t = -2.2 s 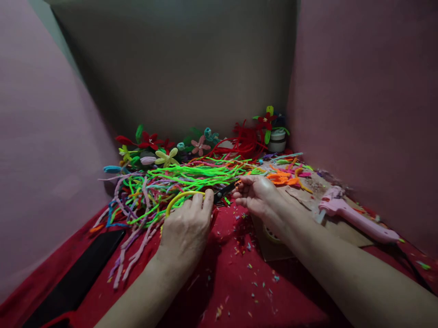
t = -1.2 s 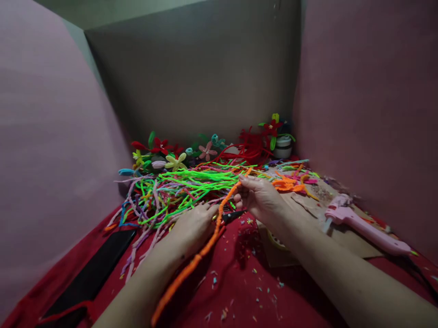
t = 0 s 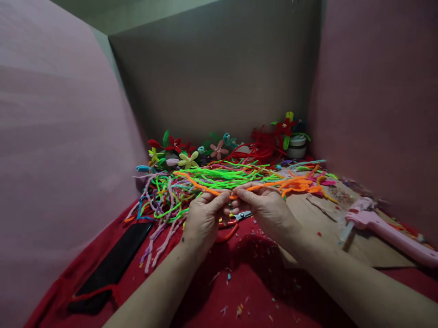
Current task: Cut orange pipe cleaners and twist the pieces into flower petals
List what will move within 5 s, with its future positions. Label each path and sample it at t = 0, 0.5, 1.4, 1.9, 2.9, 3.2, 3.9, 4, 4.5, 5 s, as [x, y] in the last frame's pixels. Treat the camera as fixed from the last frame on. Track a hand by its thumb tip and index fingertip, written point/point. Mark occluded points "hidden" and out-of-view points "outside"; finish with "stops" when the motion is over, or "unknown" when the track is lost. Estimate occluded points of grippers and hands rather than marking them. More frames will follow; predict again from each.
orange pipe cleaner: [231, 196] [232, 196] [223, 193] [222, 182] [210, 185] [210, 181] [211, 183] [211, 181] [215, 180] [222, 179]
left hand: [229, 193]/[230, 194] [232, 198]/[230, 197] [233, 197]/[234, 196] [232, 198]/[235, 196] [226, 194]/[228, 194] [227, 192]/[227, 198] [231, 195]/[231, 199] [231, 195]/[230, 199] [232, 195]/[228, 198] [233, 196]/[225, 204]
right hand: [238, 191]/[236, 194] [237, 197]/[239, 191] [230, 205]/[229, 216] [226, 205]/[230, 220] [235, 199]/[235, 205] [232, 201]/[234, 207] [234, 196]/[234, 208] [233, 198]/[236, 210] [231, 205]/[231, 207] [230, 210]/[236, 208]

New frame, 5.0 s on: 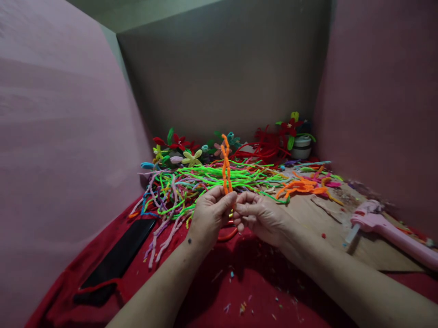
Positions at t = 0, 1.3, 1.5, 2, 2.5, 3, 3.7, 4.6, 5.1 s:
orange pipe cleaner: [227, 177] [224, 187] [225, 188] [227, 186] [232, 190] [228, 189] [229, 195] [232, 197] [227, 190]
left hand: [238, 195]/[230, 202] [234, 193]/[228, 199] [236, 195]/[229, 202] [237, 195]/[230, 205] [236, 196]/[230, 197] [243, 202]/[241, 185] [236, 208]/[233, 215] [235, 204]/[233, 212] [228, 193]/[226, 202]
right hand: [235, 208]/[240, 207] [237, 200]/[234, 210] [234, 204]/[233, 211] [235, 205]/[235, 212] [243, 201]/[242, 207] [243, 202]/[243, 207] [239, 211]/[240, 221] [238, 214]/[236, 223] [234, 201]/[235, 213]

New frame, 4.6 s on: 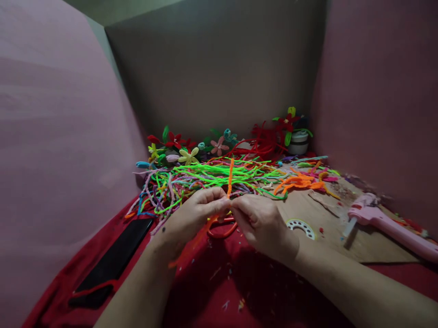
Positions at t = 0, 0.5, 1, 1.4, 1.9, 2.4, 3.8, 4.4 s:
orange pipe cleaner: [229, 194] [223, 187] [223, 187] [232, 202] [233, 190] [235, 192] [244, 187] [245, 198]
left hand: [231, 201]/[229, 209] [224, 190]/[223, 200] [224, 190]/[223, 199] [231, 197]/[229, 207] [236, 202]/[232, 200] [240, 206]/[239, 212] [233, 202]/[245, 194] [232, 204]/[245, 191]
right hand: [235, 211]/[232, 221] [231, 198]/[232, 210] [230, 203]/[232, 212] [235, 197]/[236, 209] [234, 196]/[236, 202] [234, 198]/[237, 202] [246, 182]/[246, 187] [242, 187]/[243, 194]

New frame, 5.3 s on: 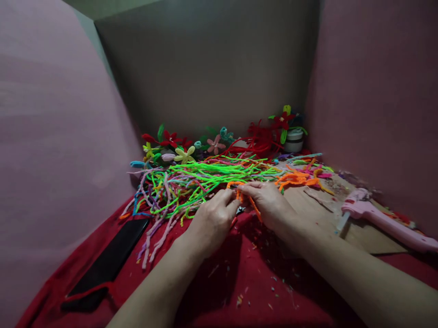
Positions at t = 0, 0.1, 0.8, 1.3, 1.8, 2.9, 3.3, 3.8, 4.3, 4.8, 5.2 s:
orange pipe cleaner: [239, 192] [237, 192] [236, 192] [241, 196] [243, 187] [238, 189] [237, 187] [225, 180] [230, 185] [229, 182] [236, 187]
left hand: [237, 210]/[243, 205] [238, 209]/[241, 208] [238, 202]/[231, 204] [239, 194]/[239, 193] [237, 210]/[243, 216] [238, 197]/[237, 203] [238, 196]/[235, 203] [225, 191]/[223, 195] [232, 199]/[230, 200] [233, 194]/[232, 190] [238, 198]/[236, 198]
right hand: [238, 188]/[238, 194] [236, 188]/[236, 193] [234, 188]/[233, 193] [237, 186]/[236, 188] [243, 181]/[241, 183] [238, 186]/[240, 189] [238, 200]/[235, 194] [230, 194]/[232, 202] [233, 193]/[234, 196] [234, 188]/[237, 205] [236, 184]/[237, 191]

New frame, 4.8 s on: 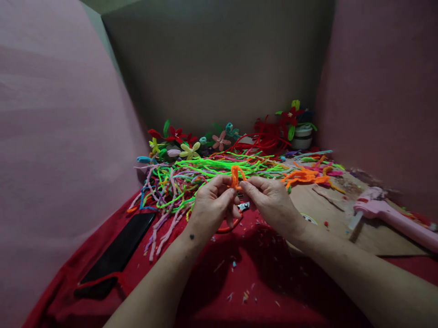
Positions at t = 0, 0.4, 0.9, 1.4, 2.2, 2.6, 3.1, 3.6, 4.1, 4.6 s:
orange pipe cleaner: [236, 177] [243, 182] [248, 190] [245, 182] [244, 185] [240, 180] [239, 182] [240, 185] [232, 191] [233, 190]
left hand: [240, 190]/[239, 185] [245, 194]/[243, 194] [249, 203]/[243, 204] [247, 196]/[241, 195] [236, 196]/[237, 201] [237, 191]/[236, 196] [238, 191]/[236, 194] [239, 194]/[231, 195] [232, 187]/[233, 191] [235, 192]/[238, 196]
right hand: [241, 184]/[244, 200] [243, 179]/[244, 187] [248, 175]/[249, 185] [240, 185]/[239, 191] [238, 189]/[239, 197] [237, 187]/[245, 193] [237, 188]/[240, 192] [238, 191]/[235, 198] [228, 198]/[235, 210] [230, 197]/[238, 211]

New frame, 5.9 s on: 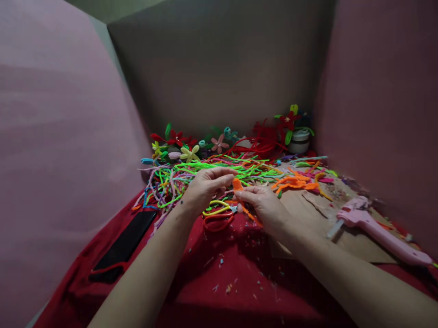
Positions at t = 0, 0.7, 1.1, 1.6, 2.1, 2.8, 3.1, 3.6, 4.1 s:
orange pipe cleaner: [238, 189] [235, 198] [232, 203] [245, 194] [247, 190] [247, 189] [245, 189] [246, 192] [248, 195]
left hand: [233, 175]/[235, 175] [236, 190]/[239, 194] [236, 193]/[234, 201] [241, 206]/[233, 213] [247, 197]/[247, 205] [250, 199]/[249, 202] [246, 196]/[242, 206] [241, 198]/[242, 206] [245, 202]/[247, 204]
right hand: [235, 194]/[237, 203] [232, 202]/[235, 211] [230, 209]/[232, 218] [240, 196]/[243, 204] [244, 190]/[247, 193] [246, 190]/[248, 195] [246, 194]/[246, 198] [249, 198]/[249, 200] [250, 201]/[252, 200]

